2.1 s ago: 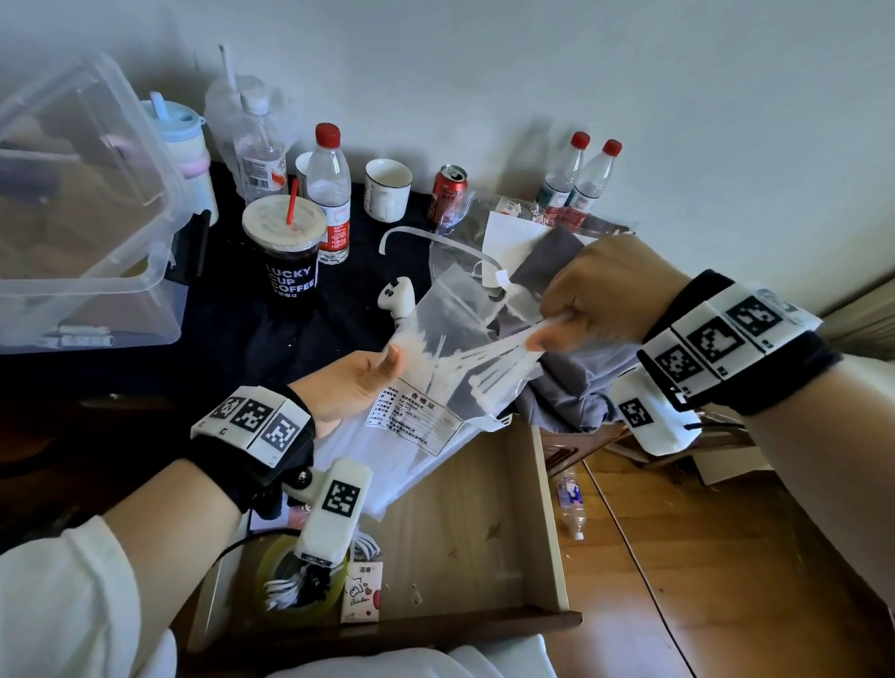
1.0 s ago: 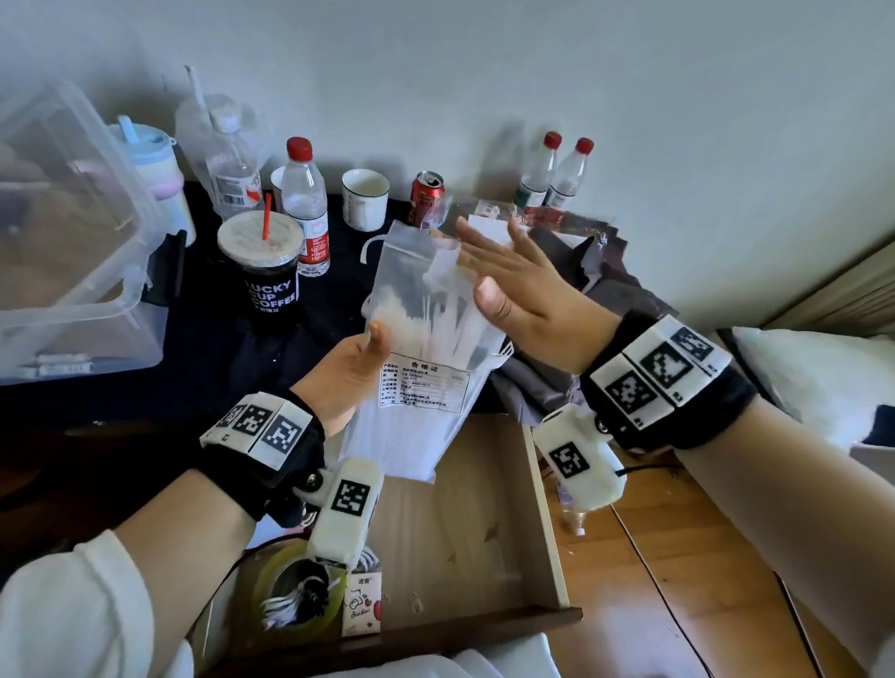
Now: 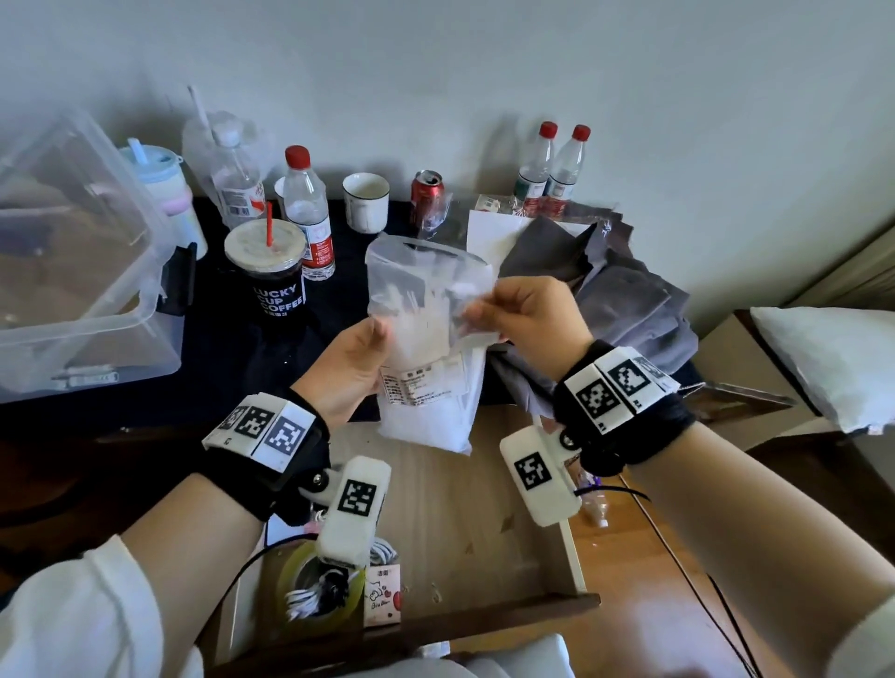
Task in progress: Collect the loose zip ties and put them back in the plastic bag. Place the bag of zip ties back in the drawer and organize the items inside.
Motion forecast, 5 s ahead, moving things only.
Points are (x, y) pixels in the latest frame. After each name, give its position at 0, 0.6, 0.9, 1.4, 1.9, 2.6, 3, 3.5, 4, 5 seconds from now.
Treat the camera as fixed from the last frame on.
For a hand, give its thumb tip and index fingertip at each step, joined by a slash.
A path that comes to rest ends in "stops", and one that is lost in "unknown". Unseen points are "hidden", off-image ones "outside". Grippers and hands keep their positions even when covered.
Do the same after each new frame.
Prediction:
clear plastic bag of zip ties: (428, 345) (432, 337) (432, 368) (464, 442) (449, 475) (451, 501) (468, 504) (463, 507) (500, 501) (496, 491)
coiled white cable: (382, 551) (382, 551) (382, 551) (382, 551) (382, 551) (382, 551) (382, 551) (382, 551) (382, 551) (360, 535)
left hand: (393, 321)/(429, 321) (398, 306)/(416, 292) (380, 314)/(421, 318) (470, 458)/(458, 429) (441, 485)/(445, 482) (438, 505)/(432, 501) (456, 511)/(449, 509) (448, 528)/(440, 523) (487, 504)/(487, 506) (314, 627)/(315, 580)
right hand: (464, 303)/(465, 316) (474, 313)/(473, 319) (472, 356)/(467, 347) (488, 449)/(482, 433) (541, 500)/(523, 479) (483, 547)/(483, 526) (486, 545)/(483, 531) (490, 543)/(496, 529) (499, 534)/(513, 529) (353, 569)/(370, 557)

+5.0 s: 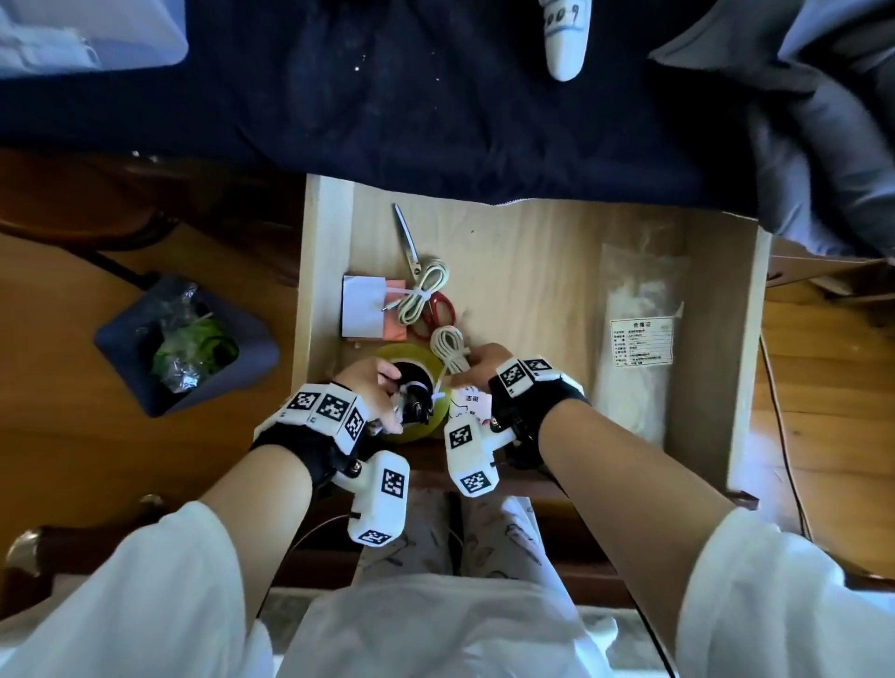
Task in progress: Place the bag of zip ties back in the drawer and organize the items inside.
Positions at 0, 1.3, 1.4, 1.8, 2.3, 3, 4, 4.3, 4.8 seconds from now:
coiled white cable: (399, 403) (559, 414) (560, 413) (564, 412) hidden hidden (549, 424) stops
coiled white cable: (452, 352) (583, 414) (585, 411) (586, 409) hidden hidden (578, 410) stops
coiled cream cable: (422, 294) (422, 294) (422, 294) (422, 294) (422, 294) (422, 294) (536, 344) (545, 369) (513, 403)
coiled black cable: (417, 396) hidden hidden hidden (407, 403) (386, 401) (445, 352) (494, 372) (487, 403)
left hand: (392, 434)/(395, 382) (558, 387)/(553, 388) (553, 387)/(553, 380) (537, 388)/(543, 378) (406, 385)/(397, 383) (384, 384)/(377, 377) (450, 337)/(455, 316) (495, 371)/(497, 331) (493, 399)/(485, 371)
right hand: (438, 384)/(457, 370) (589, 423)/(573, 417) (593, 424)/(572, 420) (601, 420)/(571, 416) (479, 349)/(470, 344) (475, 365)/(473, 373) (532, 320)/(541, 327) (549, 396)/(554, 335) (519, 407)/(523, 377)

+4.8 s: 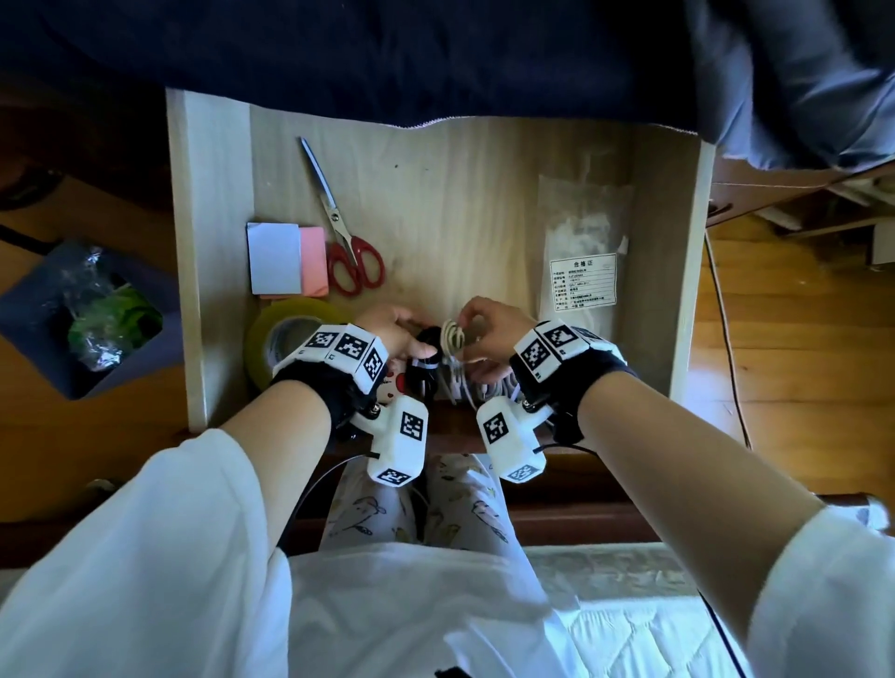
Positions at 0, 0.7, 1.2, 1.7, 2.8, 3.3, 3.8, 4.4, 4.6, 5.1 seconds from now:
red-handled scissors: (340, 225) (340, 225) (340, 225) (340, 225) (340, 225) (338, 226) (364, 254) (365, 264) stops
left hand: (429, 353)/(422, 325) (420, 349)/(418, 328) (420, 341)/(425, 324) (426, 333)/(426, 313) (349, 418)/(372, 429) (387, 269)/(399, 261) (357, 252)/(364, 262) (333, 449)/(366, 440) (345, 488)/(374, 488) (368, 474)/(376, 475)
right hand: (456, 360)/(459, 328) (464, 335)/(472, 343) (460, 338)/(480, 341) (458, 345)/(480, 343) (545, 458)/(531, 473) (424, 291)/(421, 267) (383, 310)/(374, 301) (538, 469)/(530, 458) (546, 485)/(538, 473) (537, 476)/(561, 469)

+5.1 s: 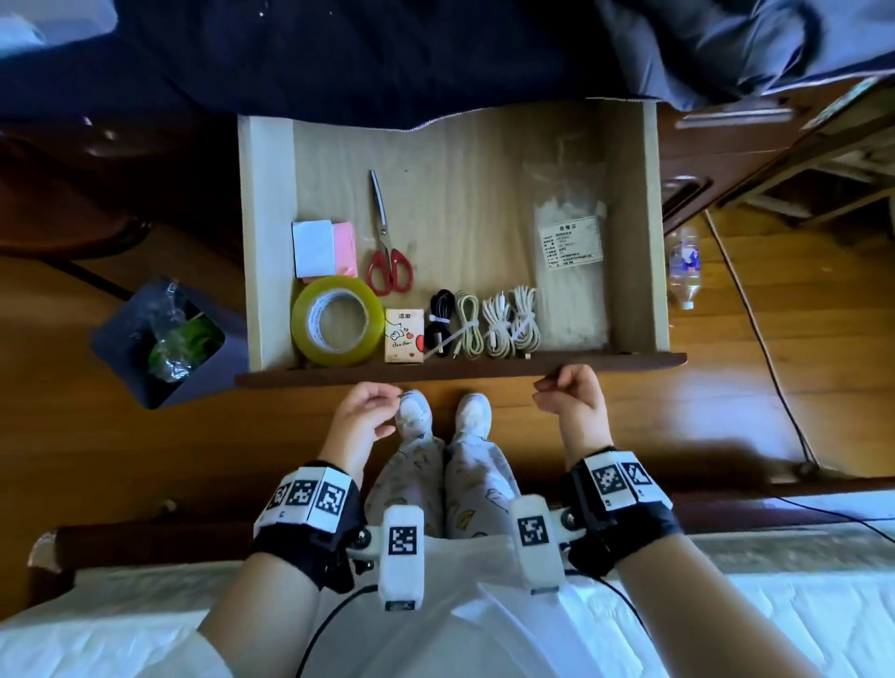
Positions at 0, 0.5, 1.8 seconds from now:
wooden drawer: (454, 240) (453, 239) (451, 164)
left hand: (393, 403)/(399, 396) (360, 349)/(389, 390) (387, 184)/(387, 148)
right hand: (543, 404)/(560, 387) (568, 351)/(566, 396) (527, 173)/(543, 145)

